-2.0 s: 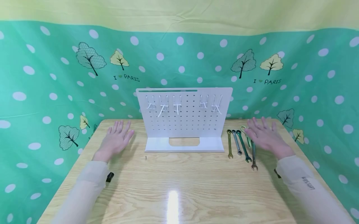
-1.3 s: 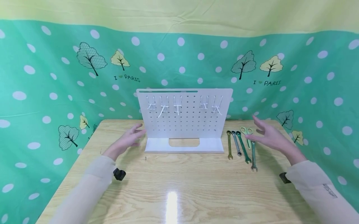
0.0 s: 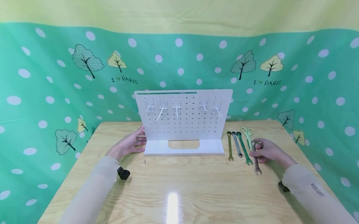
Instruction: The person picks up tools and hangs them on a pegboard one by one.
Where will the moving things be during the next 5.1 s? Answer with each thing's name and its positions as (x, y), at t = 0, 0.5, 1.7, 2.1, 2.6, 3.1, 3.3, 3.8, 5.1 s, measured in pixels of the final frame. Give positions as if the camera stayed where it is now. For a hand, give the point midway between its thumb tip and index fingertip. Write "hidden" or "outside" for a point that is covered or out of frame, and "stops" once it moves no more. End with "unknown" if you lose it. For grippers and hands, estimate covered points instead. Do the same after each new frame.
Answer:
large silver combination wrench: (255, 158) (255, 158) (255, 156) (255, 157) (250, 148) (233, 140) (229, 139) (225, 136) (218, 127)
right hand: (252, 148) (252, 150) (251, 150) (251, 149) (247, 139) (231, 133) (226, 133) (222, 130) (217, 122)

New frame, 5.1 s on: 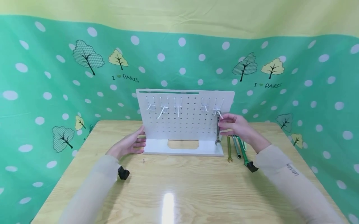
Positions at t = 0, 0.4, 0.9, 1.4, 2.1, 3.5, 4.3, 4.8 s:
right hand: (218, 123) (216, 122) (215, 121) (217, 120) (234, 120) (245, 139) (245, 140) (243, 142)

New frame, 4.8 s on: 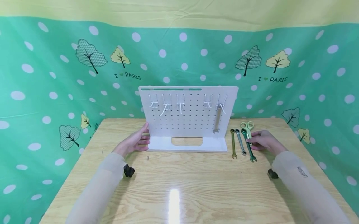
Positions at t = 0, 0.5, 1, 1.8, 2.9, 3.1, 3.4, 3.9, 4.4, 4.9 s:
light green scissors: (248, 129) (246, 128) (247, 127) (239, 128) (215, 126) (211, 121) (208, 115) (206, 114) stops
right hand: (248, 138) (248, 137) (250, 137) (243, 139) (222, 139) (216, 134) (212, 129) (209, 126) (206, 124) (206, 124)

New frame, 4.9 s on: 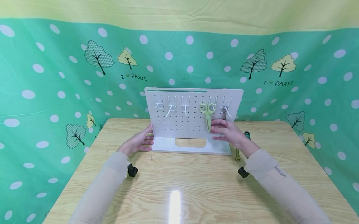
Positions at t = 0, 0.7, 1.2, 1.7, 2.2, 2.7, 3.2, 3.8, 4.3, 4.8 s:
green combination wrench: (248, 136) (248, 136) (248, 136) (248, 136) (248, 136) (258, 152) (260, 146) (258, 145) stops
right hand: (210, 126) (216, 129) (234, 129) (254, 140) (254, 147) stops

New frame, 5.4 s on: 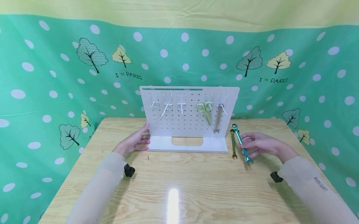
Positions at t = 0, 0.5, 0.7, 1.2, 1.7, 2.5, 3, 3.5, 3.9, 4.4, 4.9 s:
green combination wrench: (242, 144) (227, 144) (218, 142) (198, 137) (192, 135) (186, 126) (184, 122) (183, 119) stops
right hand: (240, 143) (226, 144) (217, 142) (196, 138) (190, 136) (183, 127) (181, 122) (180, 121) (180, 120) (179, 122) (182, 124)

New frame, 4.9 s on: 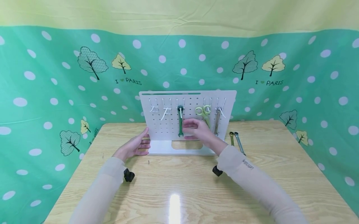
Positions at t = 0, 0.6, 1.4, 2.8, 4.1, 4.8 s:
right hand: (181, 127) (211, 135) (247, 137) (240, 145) (241, 147) (241, 149)

